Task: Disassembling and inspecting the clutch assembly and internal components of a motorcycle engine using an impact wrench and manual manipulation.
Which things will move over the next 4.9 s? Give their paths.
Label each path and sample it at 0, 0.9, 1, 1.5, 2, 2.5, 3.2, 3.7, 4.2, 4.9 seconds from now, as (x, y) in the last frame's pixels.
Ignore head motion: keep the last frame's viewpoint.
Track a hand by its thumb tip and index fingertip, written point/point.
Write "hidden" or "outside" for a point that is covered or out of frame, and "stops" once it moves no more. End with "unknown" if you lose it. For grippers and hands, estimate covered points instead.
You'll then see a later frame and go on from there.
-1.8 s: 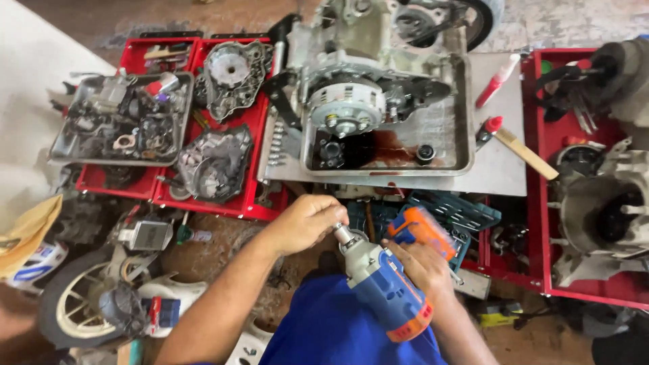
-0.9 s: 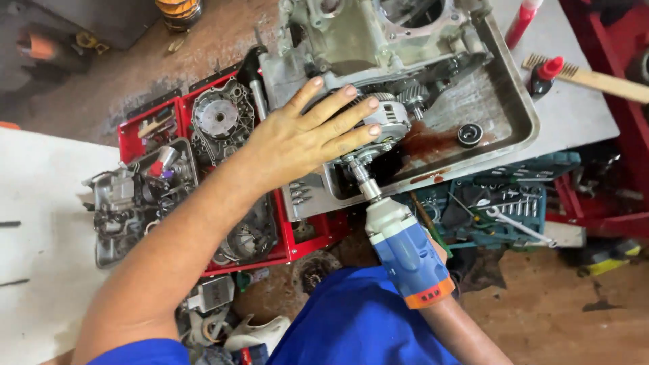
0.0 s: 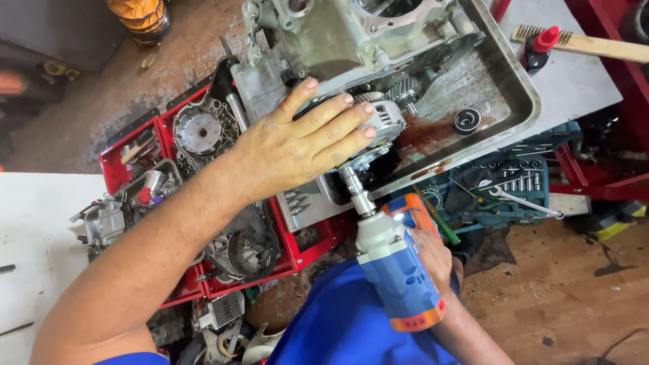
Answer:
blue and orange impact wrench: (398, 270) (429, 259) (424, 258) (433, 252) (441, 265) (404, 261) (413, 260) (413, 257) (414, 255) (402, 271)
left hand: (342, 137)/(371, 130) (339, 177)/(371, 130) (339, 176)/(372, 131) (339, 172)/(371, 129) (341, 170)/(371, 127) (341, 169)/(371, 131) (339, 169)/(367, 128) (343, 169)/(369, 126) (340, 172)/(369, 126) (340, 176)/(371, 130)
right hand: (392, 258)/(398, 247) (414, 237)/(427, 226) (424, 235)/(431, 220) (410, 236)/(425, 215) (405, 251)/(416, 227) (402, 242)/(405, 230) (403, 244)/(410, 215) (408, 233)/(414, 210) (405, 229)/(411, 210) (397, 249)/(403, 235)

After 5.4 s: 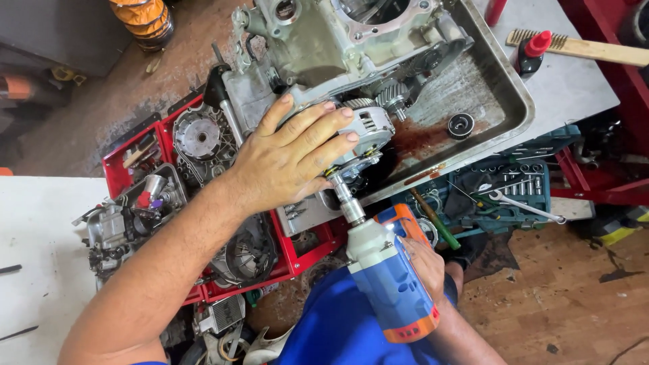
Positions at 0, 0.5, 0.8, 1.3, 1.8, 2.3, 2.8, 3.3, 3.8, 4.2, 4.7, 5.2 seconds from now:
blue and orange impact wrench: (388, 279) (397, 284) (423, 276) (434, 265) (432, 267) (411, 267) (400, 264) (402, 269) (402, 283) (387, 286) (397, 287) (441, 276)
left hand: (327, 183)/(353, 137) (328, 182)/(351, 136) (330, 183)/(351, 137) (340, 181)/(350, 135) (334, 183)/(349, 136) (337, 181)/(349, 139) (332, 184)/(348, 139) (342, 187)/(348, 137) (334, 186)/(349, 137) (336, 186)/(351, 139) (340, 191)/(351, 136) (343, 190)/(352, 134)
right hand: (387, 263)/(393, 246) (393, 260)/(395, 243) (394, 253)/(397, 233) (404, 239)/(407, 220) (396, 246)/(400, 218) (398, 252)/(403, 219) (401, 243)/(400, 232) (400, 254)/(403, 244) (387, 258)/(390, 249) (390, 259)/(395, 245) (396, 268)/(394, 256) (359, 258)/(364, 250)

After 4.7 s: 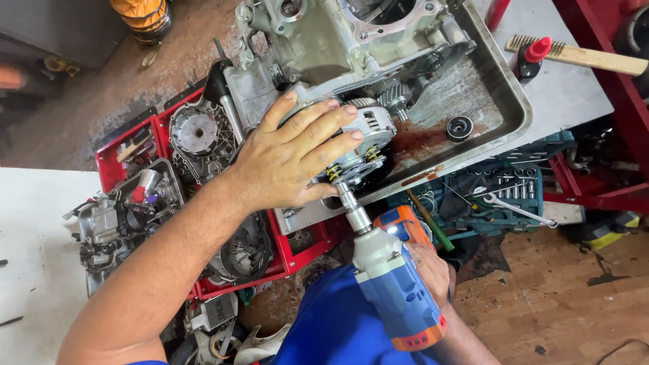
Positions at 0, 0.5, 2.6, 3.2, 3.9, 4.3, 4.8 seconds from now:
blue and orange impact wrench: (396, 287) (440, 276) (404, 274) (403, 274) (523, 286) outside outside
metal clutch lifter plate with bolts: (360, 172) (360, 172) (360, 172) (360, 172) (360, 172) (360, 172) (361, 188)
left hand: (342, 190)/(357, 135) (346, 189)/(357, 133) (349, 186)/(359, 133) (345, 182)/(357, 134) (345, 170)/(356, 158) (347, 175)/(353, 153) (337, 174)/(338, 174)
right hand: (395, 268)/(394, 256) (359, 257)/(363, 250) (392, 246)/(405, 231) (425, 238)/(428, 222) (534, 199)/(539, 179) (635, 101)/(611, 112) (607, 56)/outside

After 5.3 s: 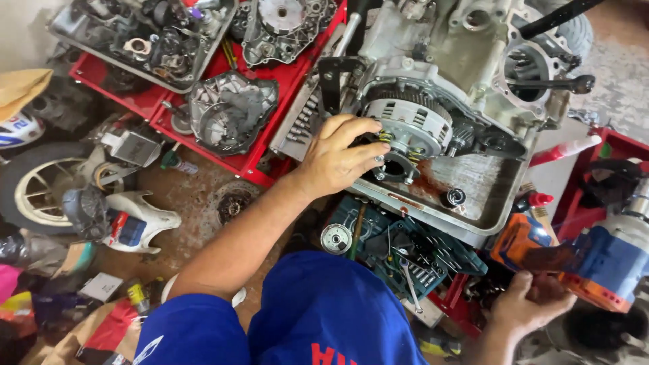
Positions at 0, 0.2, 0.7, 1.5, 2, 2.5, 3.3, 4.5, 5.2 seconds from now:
metal clutch lifter plate with bolts: (393, 166) (388, 165) (306, 146) (222, 124) (222, 124) (222, 124) (222, 124) hidden hidden
bunch of yellow-marked clutch springs: (400, 148) (400, 148) (400, 148) (400, 148) (400, 148) (395, 159) (267, 153) hidden hidden
left hand: (383, 160)/(386, 147) (379, 158)/(380, 143) (296, 143)/(295, 129) (268, 111)/(265, 95) (379, 162)/(376, 167) (375, 159)/(385, 159) (269, 137)/(274, 134) (216, 104)/(206, 98) (356, 149)/(355, 119)
right hand: (527, 276)/(565, 286) (507, 275)/(548, 281) (455, 271)/(485, 280) (402, 278)/(422, 281) (414, 206)/(417, 200) (411, 160)/(403, 174) (314, 196)/(324, 189) (364, 241)/(375, 235) (425, 168)/(452, 145)

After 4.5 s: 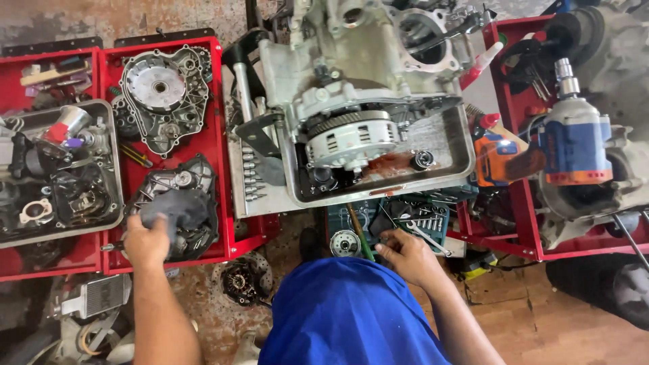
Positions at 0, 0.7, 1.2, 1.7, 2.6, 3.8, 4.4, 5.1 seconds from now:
round clutch hub with friction plates: (353, 153) (355, 151) (354, 151) (355, 156) (357, 203) (357, 221) (352, 228) (262, 217)
left hand: (160, 218)/(145, 218) (321, 185)/(303, 160) (324, 185)/(303, 156) (328, 188)/(302, 159) (318, 222)/(305, 195) (320, 239)/(306, 208) (322, 244)/(312, 213) (166, 187)/(166, 188)
right hand: (378, 250)/(382, 237) (392, 166)/(401, 132) (392, 161)/(400, 134) (391, 162)/(400, 139) (398, 208)/(404, 188) (401, 243)/(410, 199) (383, 227)/(386, 209) (282, 214)/(292, 198)

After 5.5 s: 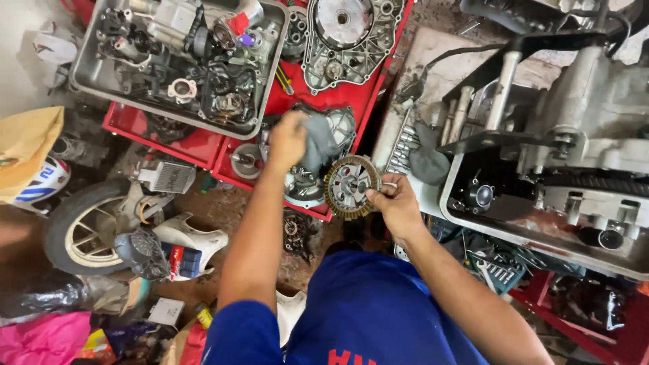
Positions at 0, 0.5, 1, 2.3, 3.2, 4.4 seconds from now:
round clutch hub with friction plates: (352, 187) (299, 176) (303, 175) (303, 175) hidden hidden
grey cloth rag: (312, 140) (248, 188) (364, 220) (328, 204) stops
left hand: (302, 131)/(303, 119) (229, 171)/(234, 164) (363, 221)/(356, 198) (340, 209)/(328, 211) (406, 213)/(413, 202) (524, 256)/(542, 214)
right hand: (369, 191)/(383, 179) (313, 180)/(321, 171) (361, 234)/(370, 195) (531, 288)/(541, 269) (549, 287)/(567, 268) (492, 294)/(506, 273)

